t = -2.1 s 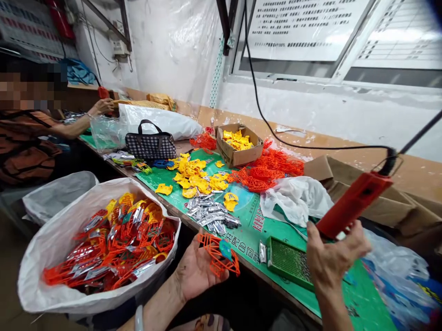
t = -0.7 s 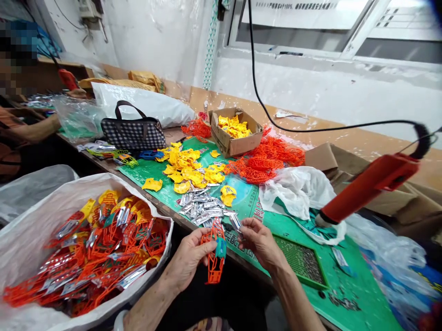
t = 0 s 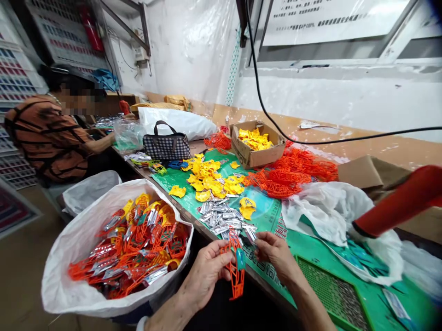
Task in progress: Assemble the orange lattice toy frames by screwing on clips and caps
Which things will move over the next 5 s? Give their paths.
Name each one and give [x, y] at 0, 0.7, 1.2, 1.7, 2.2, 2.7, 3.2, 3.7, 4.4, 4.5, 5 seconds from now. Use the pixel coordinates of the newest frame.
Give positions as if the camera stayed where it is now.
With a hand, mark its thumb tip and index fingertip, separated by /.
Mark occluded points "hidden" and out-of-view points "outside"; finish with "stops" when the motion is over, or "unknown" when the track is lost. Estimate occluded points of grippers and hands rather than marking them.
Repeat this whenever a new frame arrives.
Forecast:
orange lattice toy frame: [236, 263] [222, 260] [224, 255] [240, 268] [253, 281] [277, 272] [288, 295] [287, 297] [285, 299] [284, 299] [281, 297]
silver clip: hidden hidden hidden [266, 241] [263, 289] [276, 302] hidden hidden hidden hidden hidden
left hand: [238, 253]/[238, 247] [220, 244]/[224, 242] [227, 238]/[225, 231] [243, 261]/[242, 253] [265, 277]/[274, 267] [270, 294]/[288, 293] [268, 328]/[305, 329] outside [265, 325]/outside [263, 325]/outside outside
right hand: [254, 239]/[256, 239] [228, 203]/[224, 201] [241, 216]/[243, 217] [260, 231]/[259, 230] [268, 290]/[263, 287] [284, 303]/[281, 300] outside/[296, 329] outside outside stops

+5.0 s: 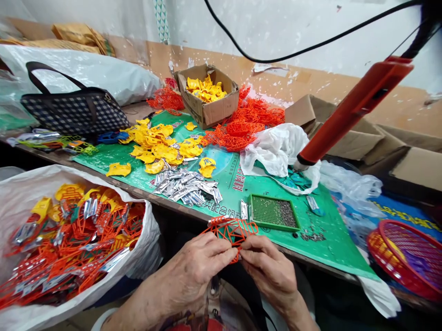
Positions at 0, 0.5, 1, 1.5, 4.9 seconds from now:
left hand: [224, 264]/[243, 260] [221, 253]/[238, 253] [218, 249]/[229, 249] [220, 253]/[229, 260] unknown
right hand: [246, 257]/[238, 261] [243, 253]/[234, 248] [251, 253]/[244, 248] [247, 256]/[244, 251] unknown

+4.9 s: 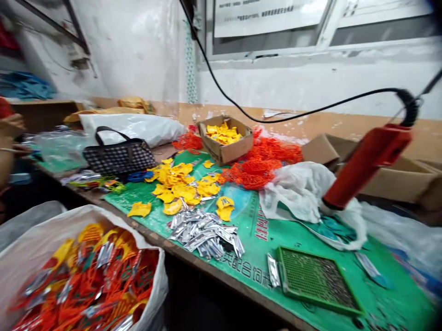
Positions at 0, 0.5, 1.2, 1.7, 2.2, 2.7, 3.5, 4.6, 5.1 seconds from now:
orange lattice toy frame: hidden [263, 306] [271, 291] [268, 299] [269, 301] [276, 312] [275, 306] [275, 302] [279, 303]
red electric screwdriver: [365, 168] [365, 168] [365, 168] [336, 164] [366, 205] [358, 206] [342, 205] [379, 217] [388, 217]
silver clip: hidden [262, 286] [270, 276] [265, 277] [266, 279] [275, 281] [276, 281] [278, 279] [282, 280]

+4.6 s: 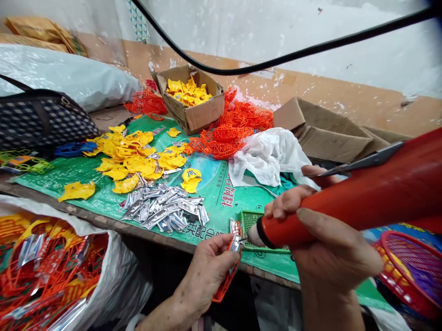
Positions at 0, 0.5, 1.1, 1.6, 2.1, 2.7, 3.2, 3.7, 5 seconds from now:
orange lattice toy frame: [229, 265] [232, 266] [226, 256] [230, 251] stops
red electric screwdriver: [359, 198] [362, 194] [397, 194] [318, 190] [317, 190] [317, 190] [317, 190] [317, 190] [387, 186]
silver clip: [234, 245] [237, 246] [228, 236] [225, 233] [224, 234] [222, 233] [222, 232] [222, 232] [228, 233]
left hand: [245, 256]/[246, 251] [250, 256]/[250, 253] [241, 244]/[241, 233] [234, 235]/[232, 230] [231, 236]/[226, 233] [230, 234]/[225, 234] [229, 233]/[226, 233] [231, 233]/[226, 232] [239, 232]/[229, 231]
right hand: [299, 207]/[309, 172] [289, 208]/[301, 174] [298, 203]/[314, 185] [267, 200]/[273, 200] [267, 200]/[273, 200] [266, 200]/[270, 203] [267, 200]/[271, 203] [268, 199]/[271, 202] [277, 212]/[286, 210]

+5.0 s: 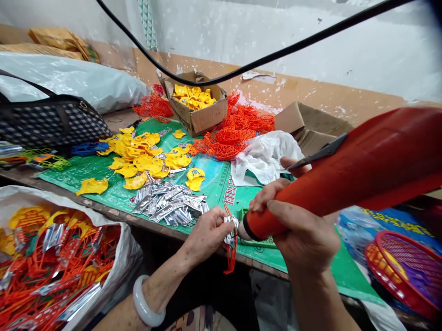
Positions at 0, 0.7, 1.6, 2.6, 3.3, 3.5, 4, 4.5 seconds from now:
orange lattice toy frame: [231, 243] [231, 244] [231, 243] [231, 245] [230, 244] [225, 240] [205, 245] [182, 241]
red electric screwdriver: [345, 177] [347, 176] [337, 189] [339, 193] [369, 199] [343, 175] [335, 116] [335, 116]
silver clip: [229, 225] [229, 227] [224, 226] [227, 227] [224, 230] [217, 230] [191, 241] [168, 249]
left hand: [238, 224]/[230, 223] [238, 224]/[230, 224] [233, 223]/[225, 225] [232, 226]/[227, 227] [231, 222]/[226, 226] [228, 225]/[221, 228] [204, 226]/[207, 218] [184, 226]/[190, 209]
right hand: [269, 201]/[276, 200] [260, 203]/[264, 200] [272, 201]/[278, 201] [248, 215]/[251, 208] [268, 210]/[276, 206] [280, 187]/[285, 189] [226, 183]/[225, 166] [185, 174]/[189, 170]

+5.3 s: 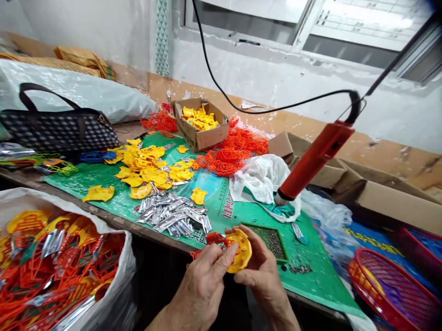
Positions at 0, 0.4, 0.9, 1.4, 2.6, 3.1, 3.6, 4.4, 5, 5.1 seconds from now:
orange lattice toy frame: [213, 245] [217, 250] [215, 251] [211, 253] [212, 298] [216, 309] [224, 300] [229, 303] stops
red electric screwdriver: [314, 163] [314, 163] [314, 163] [314, 163] [314, 163] [314, 163] [314, 152] [299, 193] [301, 197] [301, 197]
silver clip: hidden hidden hidden hidden [198, 290] [199, 309] hidden hidden hidden hidden
yellow cap with blue sticker: [239, 250] [243, 255] [241, 259] [238, 261] [218, 257] [226, 270] [230, 266] [233, 271] stops
left hand: [219, 274]/[239, 244] [225, 275]/[250, 249] [225, 278]/[247, 252] [217, 280]/[245, 260] [211, 246]/[223, 255] [231, 268]/[236, 273] [235, 265]/[237, 274] [238, 266]/[241, 278] stops
right hand: [239, 284]/[240, 229] [239, 289]/[244, 235] [237, 293]/[242, 239] [232, 296]/[240, 243] [222, 257]/[218, 247] [231, 286]/[230, 258] [289, 170]/[288, 155] [267, 200]/[273, 197] [270, 204]/[275, 201] [271, 205]/[276, 198]

